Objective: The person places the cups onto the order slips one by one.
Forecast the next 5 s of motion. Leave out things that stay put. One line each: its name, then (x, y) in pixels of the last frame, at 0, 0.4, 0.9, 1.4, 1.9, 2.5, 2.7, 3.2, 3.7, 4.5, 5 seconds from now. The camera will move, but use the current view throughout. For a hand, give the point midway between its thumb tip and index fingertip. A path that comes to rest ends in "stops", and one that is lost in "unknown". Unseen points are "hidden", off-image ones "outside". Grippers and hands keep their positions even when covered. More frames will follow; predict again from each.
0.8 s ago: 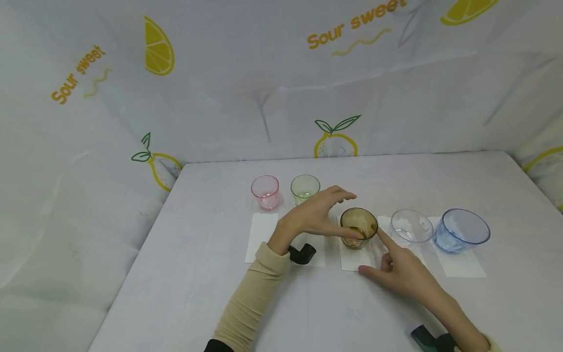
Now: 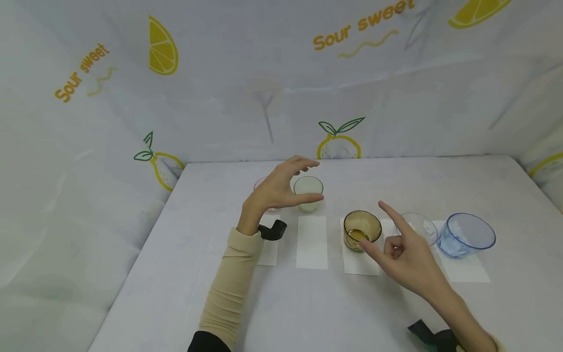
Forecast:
left hand: (327, 182) (318, 178) (322, 181) (322, 186) (323, 190) (321, 190) (320, 190) (320, 189) (321, 189) (323, 193) (320, 202)
right hand: (376, 225) (357, 218) (329, 225) (317, 236) (321, 243) (324, 246) stops

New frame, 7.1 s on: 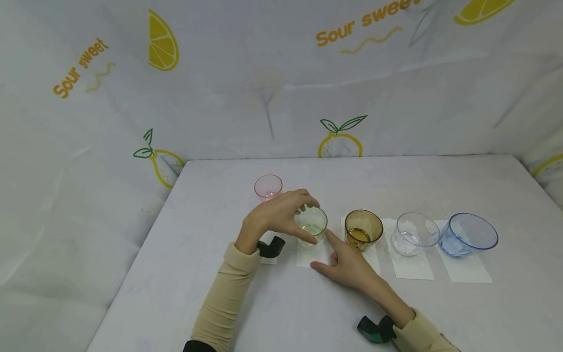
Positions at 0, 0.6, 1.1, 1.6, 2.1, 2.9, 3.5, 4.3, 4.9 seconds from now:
left hand: (323, 227) (323, 227) (325, 227) (325, 228) (325, 228) (313, 208) (281, 186) stops
right hand: (325, 247) (325, 247) (324, 246) (324, 247) (325, 247) (330, 237) (301, 223) (270, 236) (272, 240)

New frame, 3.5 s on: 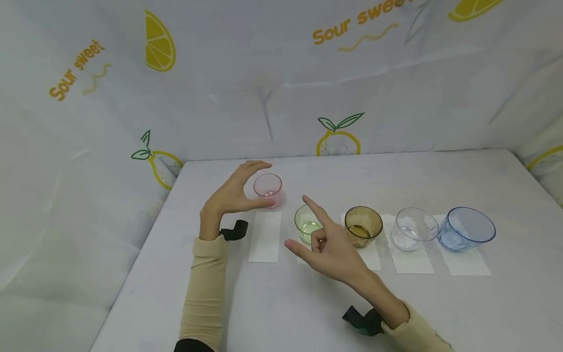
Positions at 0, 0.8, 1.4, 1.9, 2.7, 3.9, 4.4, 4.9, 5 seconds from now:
pink glass cup: (268, 190) (268, 190) (268, 190) (268, 190) (268, 191) (264, 199) (258, 207) (258, 211) (258, 212)
left hand: (280, 185) (276, 184) (278, 186) (280, 187) (280, 187) (275, 197) (272, 206) (272, 211) (272, 213)
right hand: (301, 221) (270, 234) (272, 238) (276, 241) stops

